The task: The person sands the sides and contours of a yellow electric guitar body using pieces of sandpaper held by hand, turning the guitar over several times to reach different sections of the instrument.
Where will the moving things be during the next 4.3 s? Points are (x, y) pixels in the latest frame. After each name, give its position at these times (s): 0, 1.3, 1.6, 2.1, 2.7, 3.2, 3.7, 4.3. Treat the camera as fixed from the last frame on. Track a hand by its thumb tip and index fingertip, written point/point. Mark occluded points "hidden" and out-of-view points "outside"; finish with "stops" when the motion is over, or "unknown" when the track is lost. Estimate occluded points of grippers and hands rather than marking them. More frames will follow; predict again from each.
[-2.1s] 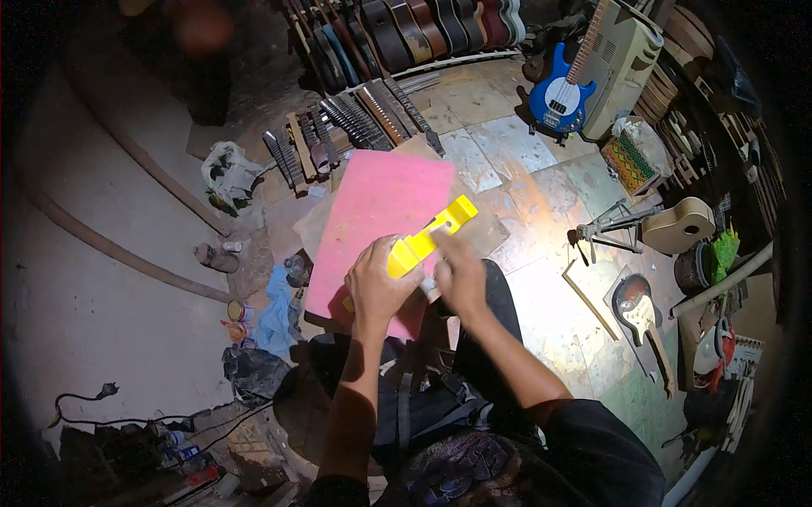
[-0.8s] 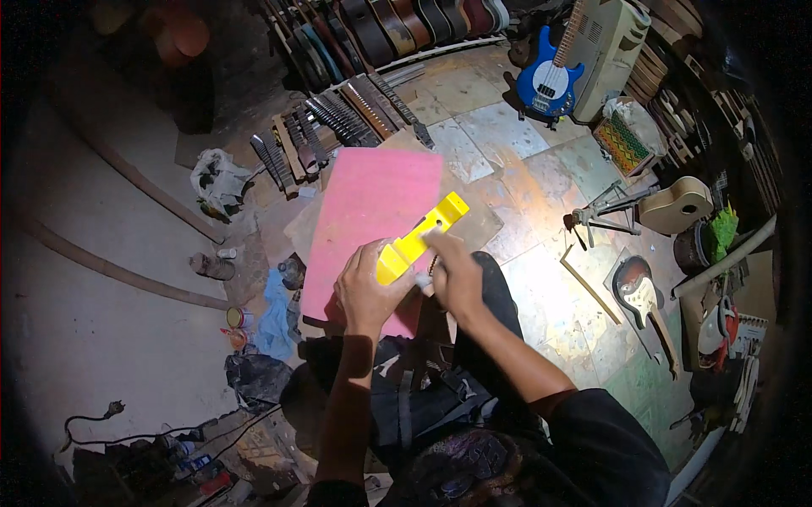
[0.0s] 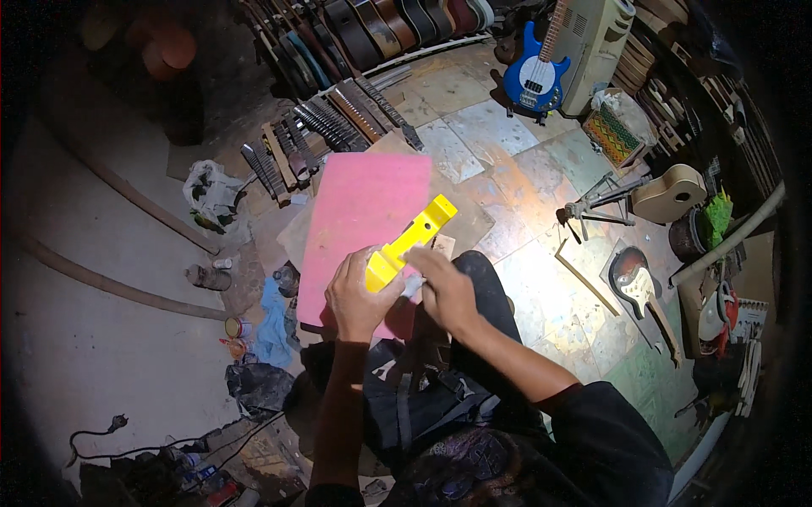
folded grey sandpaper: (411, 283) (394, 267) (403, 281) (415, 237) (401, 266) (401, 272) (385, 247) (407, 265)
right hand: (432, 278)/(410, 258) (402, 288)/(389, 261) (419, 286)/(396, 262) (435, 261)/(419, 237) (417, 276)/(398, 249) (424, 293)/(394, 262) (408, 278)/(386, 248) (429, 265)/(404, 234)

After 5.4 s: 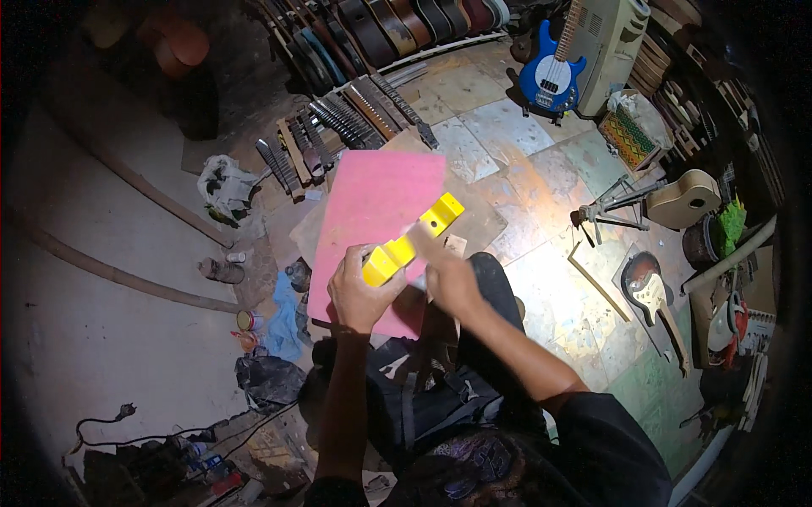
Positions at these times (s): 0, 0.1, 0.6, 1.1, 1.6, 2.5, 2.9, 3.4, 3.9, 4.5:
yellow electric guitar body: (409, 243) (413, 239) (406, 241) (408, 239) (418, 241) (410, 246) (414, 244) (416, 241) (378, 250) (318, 282)
folded grey sandpaper: (414, 236) (412, 280) (424, 236) (398, 244) (373, 273) (418, 237) (413, 282) (415, 284) (439, 187) (357, 242)
left hand: (398, 271)/(372, 250) (399, 271)/(373, 251) (396, 268)/(369, 247) (397, 269)/(368, 251) (394, 268)/(373, 256) (407, 275)/(379, 257) (405, 274)/(375, 257) (401, 272)/(372, 255) (365, 271)/(331, 254) (267, 279)/(277, 275)
right hand: (431, 264)/(411, 241) (428, 271)/(406, 248) (452, 261)/(427, 229) (421, 273)/(399, 240) (400, 295)/(368, 259) (435, 263)/(417, 230) (425, 275)/(406, 242) (429, 272)/(410, 241) (441, 202)/(435, 181) (349, 252)/(348, 223)

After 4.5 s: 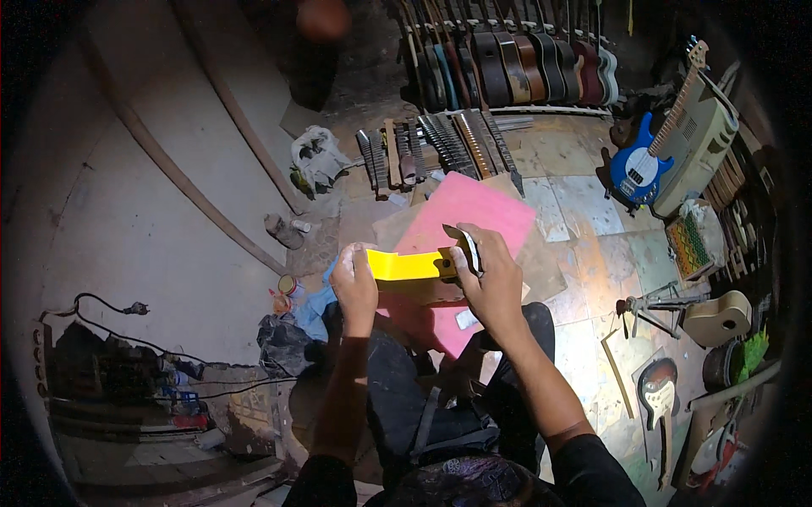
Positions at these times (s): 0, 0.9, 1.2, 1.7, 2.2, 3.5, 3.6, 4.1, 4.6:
yellow electric guitar body: (411, 269) (395, 278) (407, 274) (422, 259) (448, 253) (464, 238) (471, 234) (456, 253) (449, 247)
folded grey sandpaper: (466, 246) (450, 245) (464, 240) (493, 222) (508, 222) (537, 242) (535, 253) (529, 295) (503, 282)
left hand: (360, 249)/(369, 250) (335, 276)/(352, 267) (371, 264)/(372, 256) (487, 253)/(460, 232) (402, 262)/(404, 255) (477, 244)/(459, 217) (488, 237)/(469, 211) (473, 265)/(472, 241) (479, 255)/(454, 231)
right hand: (456, 252)/(463, 228) (446, 253)/(448, 229) (461, 248)/(464, 228) (482, 235)/(496, 210) (497, 234)/(513, 216) (547, 250)/(540, 245) (541, 262)/(534, 258) (537, 293)/(535, 287) (495, 277)/(504, 282)

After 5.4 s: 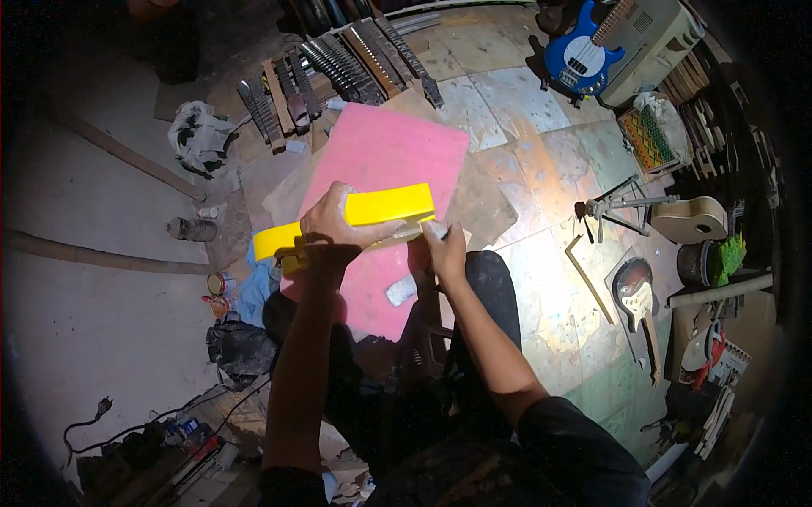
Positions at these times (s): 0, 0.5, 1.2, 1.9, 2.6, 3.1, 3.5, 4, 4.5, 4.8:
folded grey sandpaper: (436, 229) (439, 205) (437, 227) (446, 217) (443, 207) (443, 216) (441, 208) (434, 221) stops
right hand: (428, 228)/(437, 222) (426, 208)/(439, 207) (428, 221)/(437, 224) (435, 212)/(446, 212) (430, 205)/(438, 211) (433, 206)/(443, 211) (429, 201)/(435, 206) (420, 217)/(434, 212) stops

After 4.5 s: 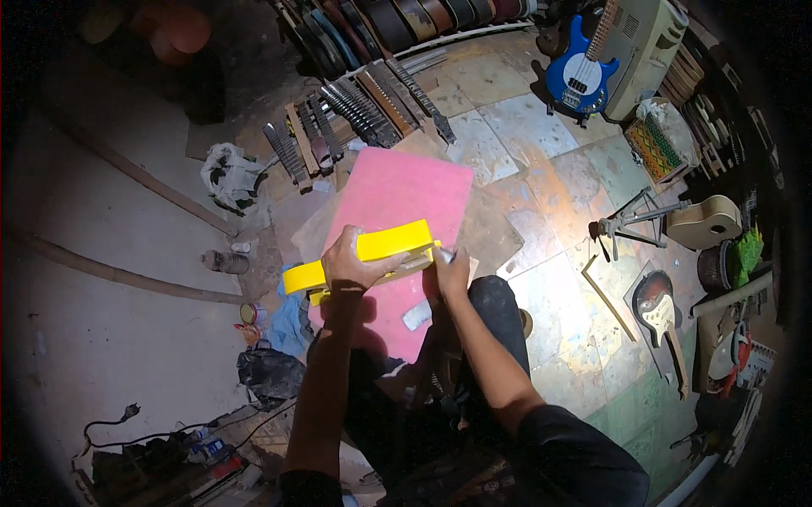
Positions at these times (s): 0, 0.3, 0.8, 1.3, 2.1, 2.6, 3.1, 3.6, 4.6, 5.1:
folded grey sandpaper: (444, 255) (445, 256) (450, 239) (449, 254) (446, 255) (449, 244) (453, 241) (447, 253) (445, 253) (452, 228)
right hand: (435, 248)/(445, 249) (434, 249)/(444, 253) (438, 238)/(449, 244) (439, 246)/(451, 253) (435, 249)/(447, 249) (438, 238)/(449, 240) (445, 236)/(458, 238) (434, 247)/(444, 249) (431, 247)/(445, 248) (444, 226)/(454, 227)

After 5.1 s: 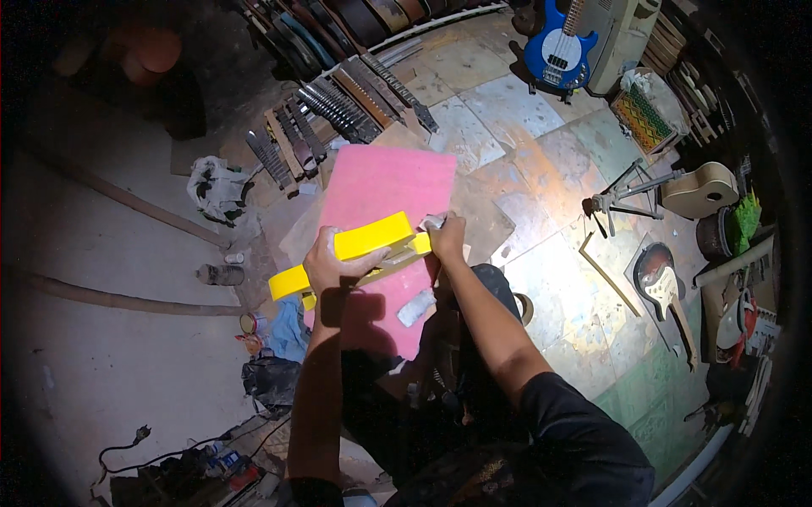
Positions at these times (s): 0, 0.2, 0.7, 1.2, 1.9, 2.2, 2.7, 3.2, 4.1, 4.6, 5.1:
yellow electric guitar body: (350, 257) (344, 259) (347, 258) (350, 257) (352, 255) (350, 256) (382, 313) (379, 312) (376, 312) stops
folded grey sandpaper: (434, 222) (436, 239) (420, 266) (425, 261) (432, 255) (436, 253) (427, 265) (435, 266) (434, 272) (435, 268) (432, 281)
left hand: (383, 251)/(342, 239) (375, 252)/(336, 241) (375, 250)/(335, 235) (373, 250)/(330, 234) (370, 239)/(331, 229) (367, 246)/(330, 234) (401, 344)/(394, 347) (399, 331)/(393, 337) (396, 335)/(391, 339) (395, 332)/(391, 335) (395, 334)/(384, 331)
right hand: (426, 221)/(437, 221) (429, 242)/(435, 228) (421, 269)/(418, 234) (422, 266)/(424, 242) (410, 285)/(424, 241) (437, 254)/(445, 243) (419, 263)/(432, 263) (422, 262)/(434, 265) (418, 271)/(428, 272) (421, 276)/(431, 274) (418, 285)/(426, 287)

